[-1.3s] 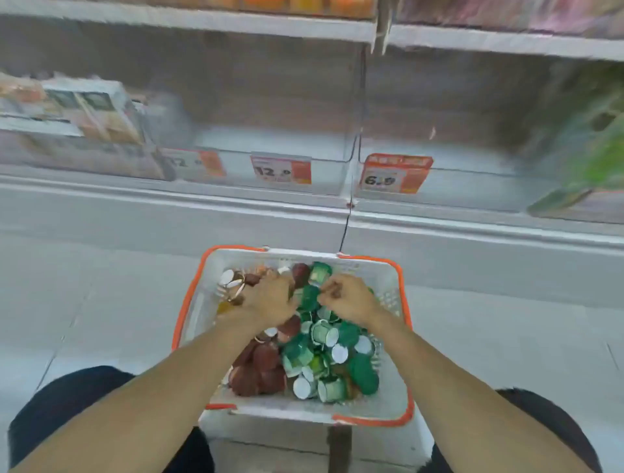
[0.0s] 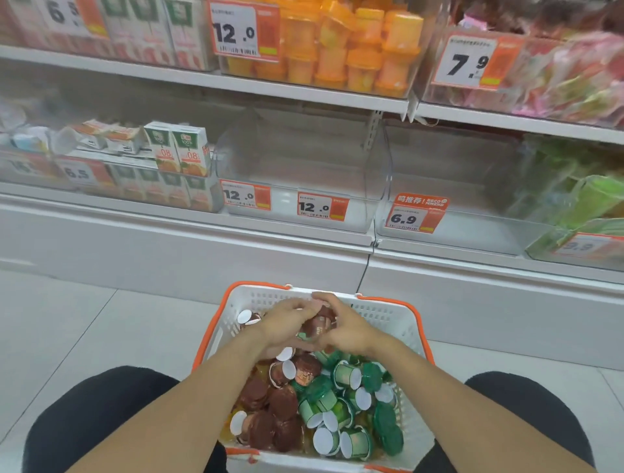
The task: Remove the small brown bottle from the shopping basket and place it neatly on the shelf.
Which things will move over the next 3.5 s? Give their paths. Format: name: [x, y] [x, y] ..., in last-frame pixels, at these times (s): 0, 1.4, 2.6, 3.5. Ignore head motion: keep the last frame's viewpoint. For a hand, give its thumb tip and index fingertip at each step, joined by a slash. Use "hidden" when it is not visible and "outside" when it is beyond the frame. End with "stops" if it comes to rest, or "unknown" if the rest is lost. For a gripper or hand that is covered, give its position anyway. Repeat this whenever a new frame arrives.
small brown-lidded pudding cup: hidden [299, 281] [245, 174] [242, 168]
small brown-lidded pudding cup: [318, 323] [262, 309] [203, 170] [246, 141]
left hand: [319, 304]/[323, 312] [250, 307]/[271, 314] [200, 164]/[193, 162] [258, 164]/[228, 126]
right hand: [315, 346]/[310, 298] [283, 293]/[290, 281] [239, 186]/[248, 182] [253, 130]/[250, 129]

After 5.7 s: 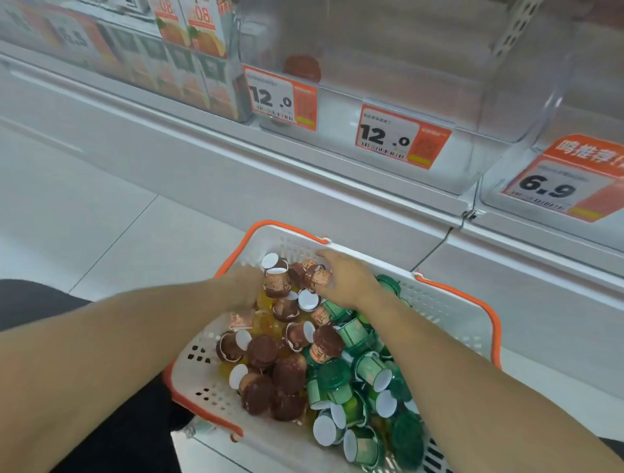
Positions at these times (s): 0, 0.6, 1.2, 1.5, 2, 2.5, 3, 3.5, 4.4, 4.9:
small brown-lidded pudding cup: [319, 277] [317, 270] [316, 44] [351, 51] [325, 51] [313, 53] stops
small brown-lidded pudding cup: hidden [276, 189] [211, 101] [251, 113] [261, 128] [261, 56] [318, 26] [361, 49] [328, 42] [327, 40]
right hand: [315, 286]/[316, 251] [307, 283]/[307, 251] [310, 20]/[285, 26] [331, 45]/[346, 47] [317, 30]/[313, 49] outside/[293, 17] outside/[304, 5] [353, 37]/[363, 42] [321, 34]/[337, 28] [308, 46]/[334, 36]

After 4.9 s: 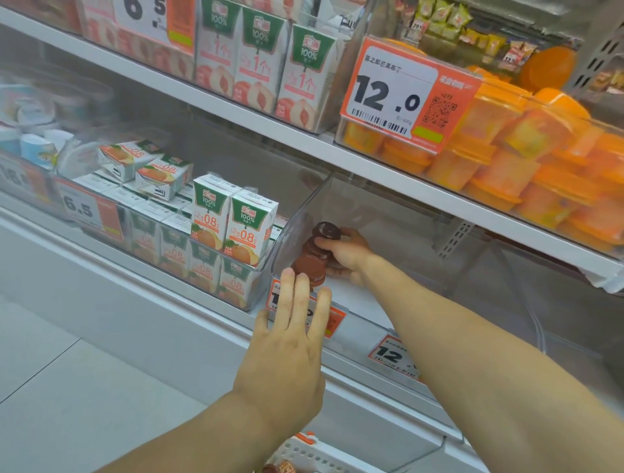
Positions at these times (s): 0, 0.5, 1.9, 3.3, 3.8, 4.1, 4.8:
small brown-lidded pudding cup: hidden hidden outside [347, 327] [338, 318] stops
small brown-lidded pudding cup: hidden hidden hidden [293, 408] [317, 384] [326, 314] [347, 278]
left hand: [321, 354]/[327, 283] [309, 342]/[316, 285] outside [293, 405]/[303, 419] [318, 381]/[322, 386] [325, 315]/[316, 298] [331, 370]/[326, 289]
right hand: [314, 241]/[332, 232] [361, 240]/[356, 251] outside [324, 284]/[352, 331] [341, 292]/[352, 298] [340, 297]/[330, 302] [353, 278]/[351, 280]

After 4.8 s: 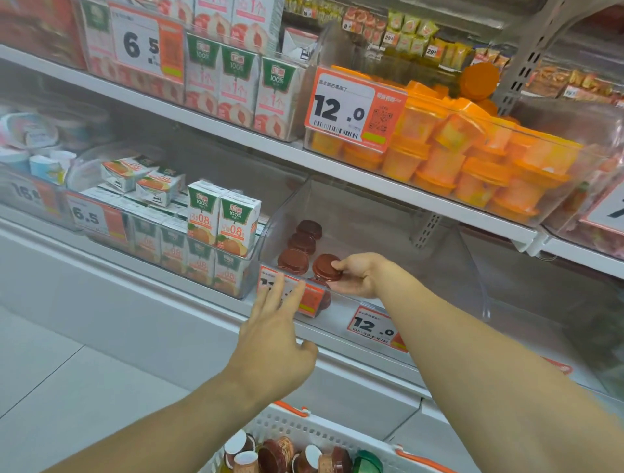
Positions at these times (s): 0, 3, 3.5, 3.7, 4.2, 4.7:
small brown-lidded pudding cup: hidden outside [376, 348] [368, 254] [343, 255] [329, 254]
small brown-lidded pudding cup: hidden outside [277, 356] [280, 343] [295, 332] [302, 334]
left hand: [309, 336]/[302, 271] outside [269, 330]/[283, 348] [269, 316]/[286, 328] [286, 305]/[302, 318] [295, 308]/[310, 320]
right hand: [331, 267]/[330, 270] outside [378, 324]/[367, 334] [370, 237]/[361, 252] [348, 256]/[339, 259] [333, 255]/[334, 262]

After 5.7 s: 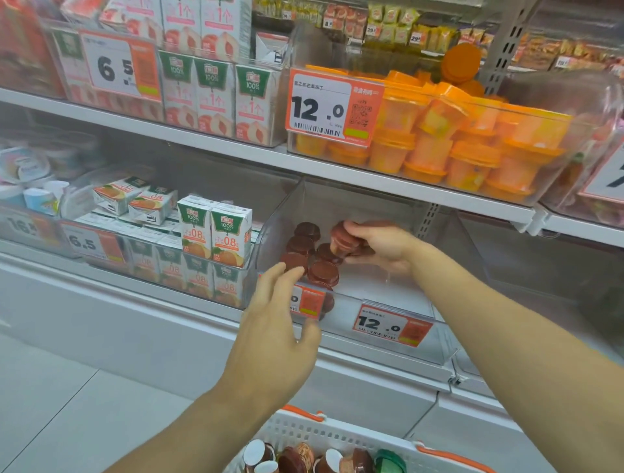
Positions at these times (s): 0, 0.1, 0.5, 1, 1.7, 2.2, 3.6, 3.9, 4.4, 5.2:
small brown-lidded pudding cup: [347, 239] [355, 239] [341, 241] [331, 237] stops
small brown-lidded pudding cup: hidden hidden hidden hidden hidden outside outside outside [371, 383] [329, 234]
small brown-lidded pudding cup: hidden hidden hidden hidden hidden hidden outside [313, 446] [332, 434] [310, 331]
left hand: [313, 314]/[308, 261] [319, 323]/[315, 264] [321, 326]/[323, 269] [314, 325]/[322, 275] [313, 345]/[319, 325] outside outside [332, 423]/[327, 438] [361, 401]/[356, 422] [333, 305]/[321, 325]
right hand: [343, 222]/[337, 236] [352, 223]/[349, 237] [342, 239]/[343, 244] [331, 234]/[338, 244] [350, 315]/[352, 324] outside outside [362, 465]/[341, 472] [380, 363]/[356, 369] [314, 242]/[333, 225]

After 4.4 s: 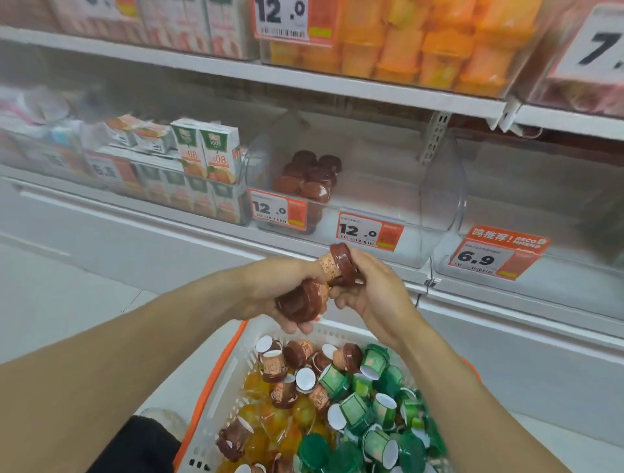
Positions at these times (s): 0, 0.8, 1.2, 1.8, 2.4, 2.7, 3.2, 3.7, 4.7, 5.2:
small brown-lidded pudding cup: [337, 265] [311, 146] [305, 136] [302, 138] [302, 138] [302, 138] [302, 138] [302, 138] [302, 138] hidden
small brown-lidded pudding cup: [302, 300] [282, 221] [289, 212] [267, 197] [282, 174] [323, 150] [332, 142] [329, 141] [329, 141] hidden
left hand: [326, 276]/[325, 296] [301, 198]/[294, 218] [308, 196]/[295, 205] [286, 180]/[278, 206] [265, 143]/[300, 173] [297, 204]/[298, 170] [300, 226]/[303, 180] [299, 224]/[302, 183] [275, 439]/[272, 418] [246, 427]/[249, 411]
right hand: [347, 251]/[328, 258] [298, 154]/[316, 138] [294, 141]/[309, 128] [303, 153]/[299, 142] [265, 207]/[285, 155] [314, 166]/[333, 138] [319, 147]/[337, 136] [323, 141]/[332, 135] [305, 416]/[303, 400] [259, 471]/[261, 451]

